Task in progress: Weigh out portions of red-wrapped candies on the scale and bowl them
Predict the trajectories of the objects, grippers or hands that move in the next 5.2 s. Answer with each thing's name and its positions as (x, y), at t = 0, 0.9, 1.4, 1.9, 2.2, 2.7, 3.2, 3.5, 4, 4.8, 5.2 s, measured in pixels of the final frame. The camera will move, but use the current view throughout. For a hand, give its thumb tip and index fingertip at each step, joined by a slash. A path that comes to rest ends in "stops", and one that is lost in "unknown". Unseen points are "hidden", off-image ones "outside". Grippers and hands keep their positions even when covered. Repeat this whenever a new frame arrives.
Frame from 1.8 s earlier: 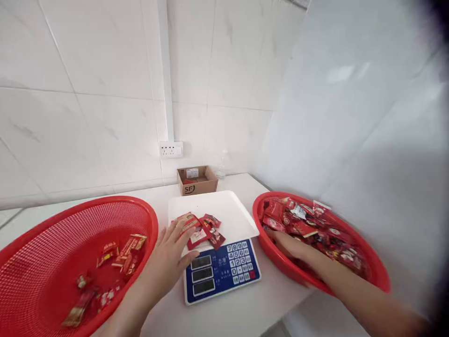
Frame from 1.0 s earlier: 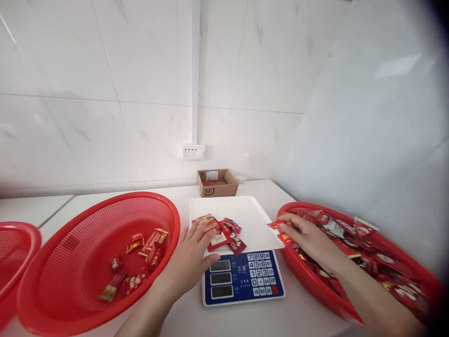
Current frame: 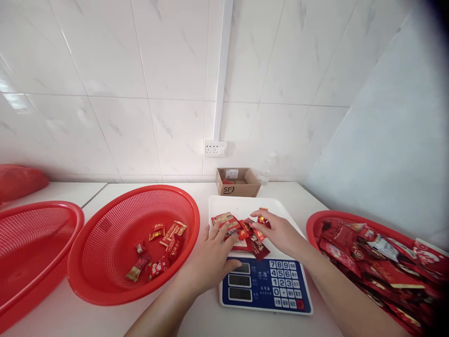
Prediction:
left hand: (239, 263)/(239, 236) (235, 257)/(239, 232) (235, 258)/(238, 235) (234, 259)/(237, 233) (235, 261)/(238, 233) (233, 256)/(236, 230) (251, 271)/(249, 270) (238, 248)/(235, 254) (229, 236)/(228, 240) (224, 234)/(230, 233) (224, 235)/(230, 233)
right hand: (252, 222)/(248, 219) (253, 228)/(244, 221) (252, 223)/(247, 213) (252, 232)/(244, 222) (246, 229)/(240, 223) (270, 220)/(264, 208) (242, 268)/(236, 236) (255, 257)/(250, 237) (267, 255)/(260, 248) (245, 227)/(247, 231) (247, 226)/(247, 227)

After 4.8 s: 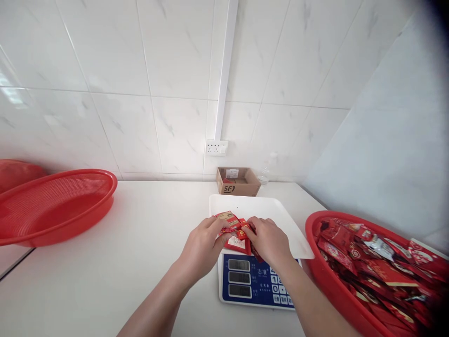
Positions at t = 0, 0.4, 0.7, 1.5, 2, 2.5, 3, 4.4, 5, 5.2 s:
red plastic colander basket: (58, 208) (58, 208) (58, 208) (58, 208) (171, 196) (166, 203) (157, 215) stops
bunch of red and gold candy packets: (232, 228) (232, 228) (233, 228) (227, 227) (227, 227) (227, 227) (227, 227) (226, 219) (223, 222) (224, 214)
small red and yellow candy: hidden hidden hidden (209, 217) (182, 214) (199, 226) (199, 229) (201, 216) (198, 213) (198, 213)
left hand: (226, 232)/(232, 231) (225, 232)/(232, 231) (226, 233)/(233, 230) (207, 219)/(211, 220) (178, 214)/(181, 220) (195, 225)/(200, 233) (196, 228)/(200, 238) (200, 218)/(203, 218) (196, 215)/(200, 214) (197, 215)/(201, 215)
right hand: (246, 225)/(248, 229) (247, 224)/(248, 226) (247, 223)/(245, 219) (232, 238)/(227, 219) (240, 245)/(237, 230) (241, 239)/(236, 233) (238, 242)/(234, 235) (227, 205)/(228, 210) (227, 233)/(213, 217) (227, 223)/(219, 214)

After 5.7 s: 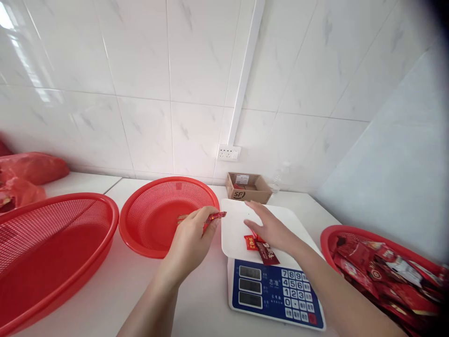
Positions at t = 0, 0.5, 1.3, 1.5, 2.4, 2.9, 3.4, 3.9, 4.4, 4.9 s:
small red and yellow candy: (217, 216) (223, 220) (210, 211) (220, 216) (237, 245) stops
small red and orange candy: (250, 242) (242, 234) (194, 213) (184, 209) stops
dark red candy packet: (267, 253) (253, 243) (191, 231) (179, 228) stops
handful of red-wrapped candies: hidden hidden hidden hidden hidden hidden hidden (394, 291) (399, 265) (255, 227)
left hand: (217, 218)/(221, 218) (223, 223)/(227, 224) (209, 213)/(214, 207) (218, 219)/(223, 215) (229, 226)/(228, 222) (261, 246)/(257, 233) (255, 242)/(252, 231) (252, 239)/(247, 228) (245, 233)/(242, 224) (246, 251)/(246, 249)
right hand: (242, 219)/(244, 202) (238, 239)/(235, 230) (211, 185)/(207, 190) (232, 188)/(224, 189) (402, 300)/(386, 277) (338, 285)/(328, 266) unknown

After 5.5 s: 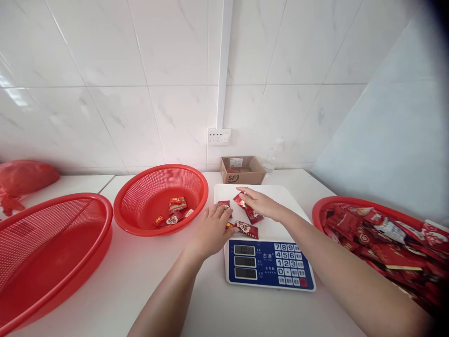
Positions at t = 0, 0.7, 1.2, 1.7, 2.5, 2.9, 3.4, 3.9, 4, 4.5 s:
handful of red-wrapped candies: (244, 212) (245, 222) (245, 222) (245, 222) (245, 222) (245, 222) (245, 222) (256, 223) (254, 227) (246, 228)
handful of red and yellow candies: hidden hidden (446, 298) (425, 259) (254, 204) (242, 215) (242, 215) hidden hidden hidden
left hand: (236, 227)/(235, 213) (236, 220)/(235, 212) (234, 212)/(231, 204) (234, 211)/(230, 206) (226, 212)/(228, 206) (225, 211)/(227, 202) (244, 226)/(243, 210) (274, 239)/(264, 218) (266, 224)/(262, 216) (252, 223)/(261, 224)
right hand: (241, 193)/(235, 187) (256, 213)/(243, 205) (441, 311)/(430, 274) (420, 255)/(419, 245) (255, 202)/(252, 193) (320, 231)/(317, 220) (340, 262)/(334, 246) (341, 261)/(335, 248) stops

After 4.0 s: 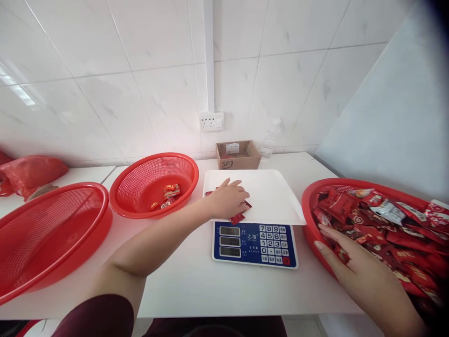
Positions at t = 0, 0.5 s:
left hand: (248, 207)/(247, 201) (237, 207)/(246, 207)

